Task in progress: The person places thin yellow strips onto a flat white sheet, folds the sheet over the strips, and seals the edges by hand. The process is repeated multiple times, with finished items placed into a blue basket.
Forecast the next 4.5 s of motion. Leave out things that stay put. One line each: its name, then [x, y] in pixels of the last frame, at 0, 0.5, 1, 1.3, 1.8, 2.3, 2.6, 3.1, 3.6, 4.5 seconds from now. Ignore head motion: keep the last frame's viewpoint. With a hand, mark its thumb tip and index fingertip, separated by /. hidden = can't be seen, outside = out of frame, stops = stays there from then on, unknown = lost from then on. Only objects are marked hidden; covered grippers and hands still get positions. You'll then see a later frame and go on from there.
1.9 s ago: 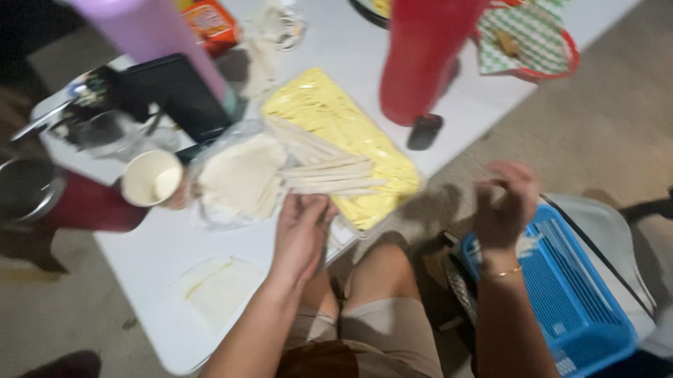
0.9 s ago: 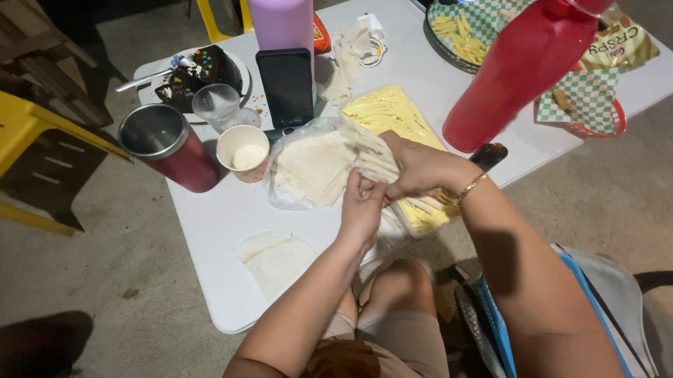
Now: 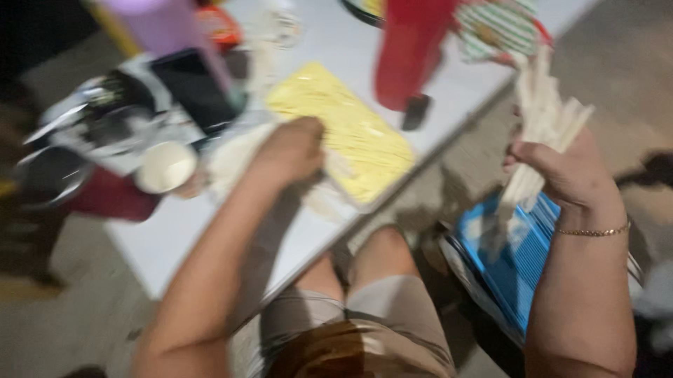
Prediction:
large bunch of white rolled sticks: [538, 131] [508, 242] [492, 237] stops
small bunch of white rolled sticks: [332, 163] [320, 166] [321, 168] [324, 153] [309, 189] [311, 205] [311, 205] [273, 211] [411, 190] [504, 236]
left hand: [321, 153]/[319, 138] [323, 175]/[314, 143] [316, 177]/[315, 154] [311, 158]/[310, 141] [290, 247]/[277, 199] [219, 302]/[222, 277] [223, 298]/[228, 280] [229, 292]/[235, 277] [273, 257]/[263, 229] [333, 222]/[315, 187]
right hand: [520, 150]/[520, 119] [524, 232]/[534, 241] [531, 234]/[531, 228] [458, 217]/[460, 206] [292, 182]/[288, 174] [282, 210]/[294, 189] [282, 210]/[295, 189] [277, 216]/[274, 199] [419, 212]/[411, 199] [517, 240]/[515, 240]

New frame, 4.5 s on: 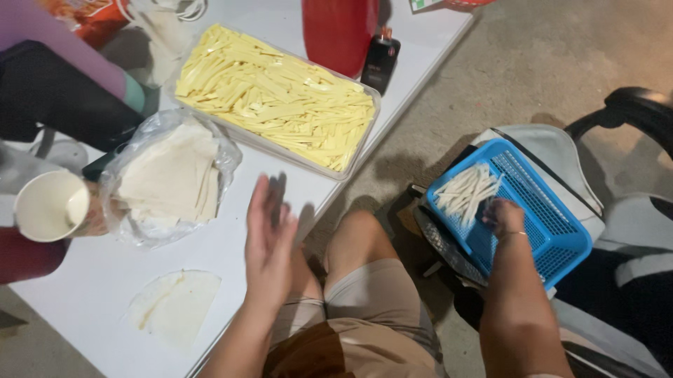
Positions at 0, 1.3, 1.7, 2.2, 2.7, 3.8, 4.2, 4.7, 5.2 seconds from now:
thin white wrapper sheet: [177, 307] [138, 297] [106, 321] [35, 370] [35, 370] [35, 370] [98, 338] [95, 358] [114, 373]
thin yellow cheese strip: hidden hidden hidden hidden hidden [282, 175] [229, 225] hidden hidden
left hand: [293, 219]/[265, 180] [232, 315]/[230, 288] [247, 335]/[204, 273] [228, 329]/[192, 298] [211, 325]/[200, 299] [231, 192]/[212, 166] [204, 332]/[186, 307] [191, 341]/[182, 322] [186, 318]/[185, 311]
right hand: [492, 193]/[489, 194] [498, 206]/[521, 196] [346, 174]/[342, 178] [261, 124]/[260, 112] [258, 104]/[264, 97] [292, 164]/[294, 159] [241, 234]/[239, 220] [200, 310]/[184, 309] [212, 315]/[199, 309]

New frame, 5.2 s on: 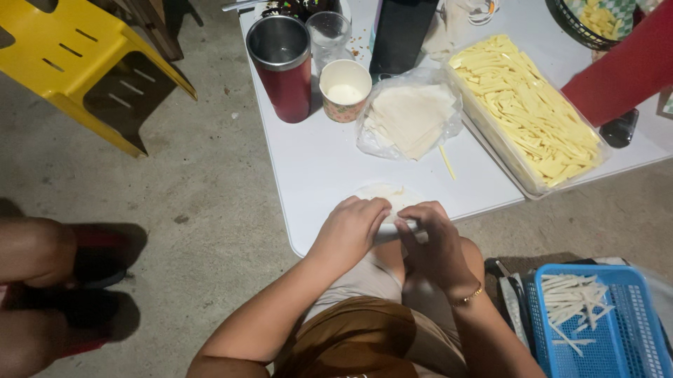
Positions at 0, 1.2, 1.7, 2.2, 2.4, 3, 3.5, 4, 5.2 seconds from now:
thin white wrapper sheet: [389, 205] [389, 230] [383, 222] [384, 210] [381, 202] [387, 213] [380, 218] [383, 218] [392, 215]
left hand: [387, 216]/[387, 210] [388, 226]/[365, 223] [378, 232]/[390, 214] [391, 233]/[388, 207] [391, 231]/[387, 202] [387, 242]/[381, 211] [390, 242]/[382, 212] [383, 236]/[383, 215] [368, 218]/[385, 201]
right hand: [397, 227]/[401, 215] [402, 228]/[404, 223] [399, 226]/[392, 218] [336, 122]/[338, 91] [328, 113]/[333, 93] [369, 156]/[368, 142] [396, 226]/[383, 189] [400, 222]/[388, 188] [404, 217]/[395, 203]

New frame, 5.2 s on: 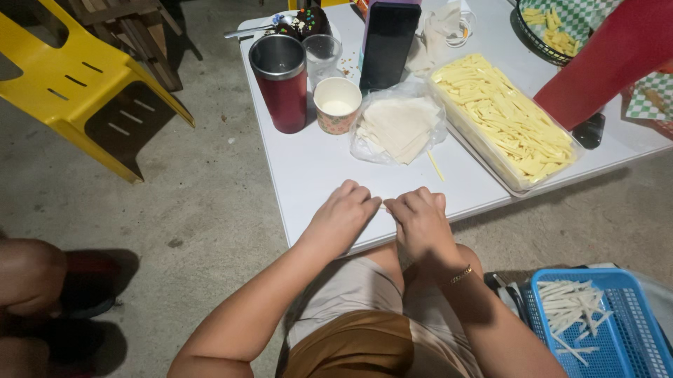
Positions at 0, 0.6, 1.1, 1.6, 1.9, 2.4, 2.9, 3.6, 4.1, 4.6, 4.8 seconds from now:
thin white wrapper sheet: [383, 206] [381, 201] [380, 209] [395, 213] [398, 197] [394, 219] [395, 201] [381, 195] [384, 198] [388, 197] [392, 200]
left hand: [361, 216]/[376, 200] [365, 208]/[371, 201] [364, 216]/[370, 214] [413, 265]/[386, 197] [415, 251]/[389, 169] [393, 283]/[388, 213] [408, 242]/[392, 167] [369, 196]/[377, 191] [374, 202]/[380, 197] stops
right hand: [394, 215]/[385, 203] [393, 209]/[386, 200] [388, 216]/[386, 210] [407, 221]/[406, 201] [399, 208]/[400, 191] [403, 226]/[400, 217] [400, 207]/[401, 199] [391, 202]/[392, 191] [391, 200]/[394, 184] [385, 154]/[374, 131] [334, 122]/[321, 88]

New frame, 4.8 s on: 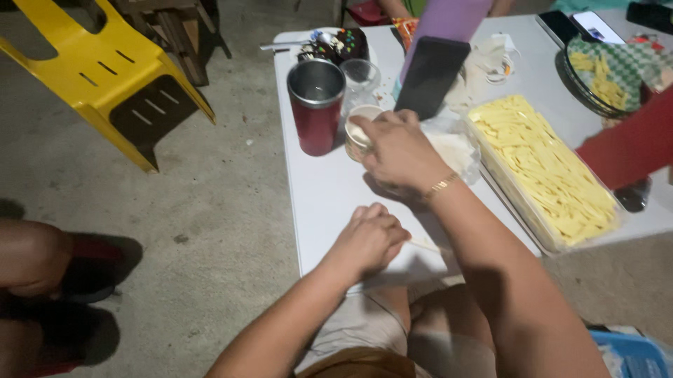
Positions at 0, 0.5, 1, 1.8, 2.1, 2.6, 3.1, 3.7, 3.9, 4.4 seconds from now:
thin white wrapper sheet: [416, 243] [412, 239] [416, 239] [412, 242] [418, 244] [419, 246] [413, 239] [416, 236] [417, 237] [416, 259]
left hand: [399, 244]/[407, 237] [394, 240]/[404, 238] [396, 245]/[407, 239] [398, 256]/[406, 248] [399, 254]/[406, 247] [399, 253]/[407, 246] [397, 243]/[411, 235] [405, 243]/[410, 235] [405, 243]/[412, 236] [403, 265]/[414, 257]
right hand: [366, 157]/[357, 121] [361, 158]/[361, 132] [373, 148]/[374, 124] [420, 271]/[407, 236] [448, 285]/[431, 239] [439, 267]/[425, 228] [419, 245]/[418, 238] [424, 243]/[418, 235] [422, 245]/[419, 235] [425, 269]/[419, 257]

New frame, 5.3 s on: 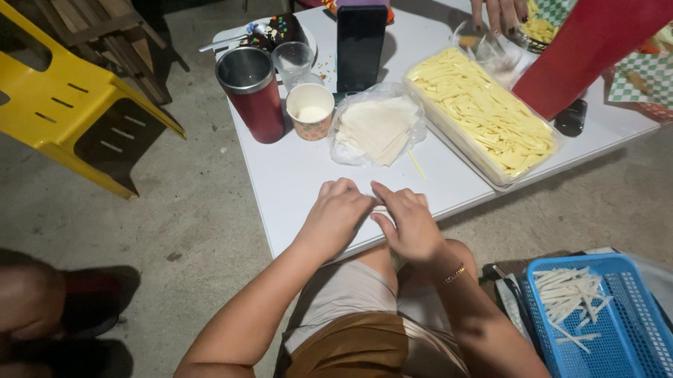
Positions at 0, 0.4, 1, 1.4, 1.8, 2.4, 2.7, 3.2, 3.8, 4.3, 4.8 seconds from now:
thin white wrapper sheet: [379, 209] [464, 219] hidden hidden hidden hidden hidden hidden hidden hidden hidden
thin yellow cheese strip: [416, 165] [416, 165] [416, 165] [416, 165] [415, 160] [329, 236] hidden hidden hidden hidden hidden
thin white wrapper sheet: hidden [381, 121] [391, 129] [373, 143] [342, 213] [323, 224] [325, 224] [334, 223] stops
left hand: [363, 212]/[371, 205] [381, 160]/[384, 150] [379, 113]/[379, 110] [366, 129]/[371, 129] [345, 248]/[357, 229] [325, 259]/[336, 243] [327, 254]/[334, 240] [332, 232]/[336, 197] [333, 243]/[328, 238] [329, 237]/[320, 240] [327, 228]/[315, 224]
right hand: [377, 216]/[374, 187] [480, 238]/[483, 229] [595, 283]/[614, 285] [493, 178]/[493, 170] [421, 167]/[424, 165] [341, 237]/[342, 232] [349, 240]/[339, 231] [348, 241]/[338, 235] [340, 242]/[341, 238] [343, 236]/[343, 234] [342, 235]/[341, 233]

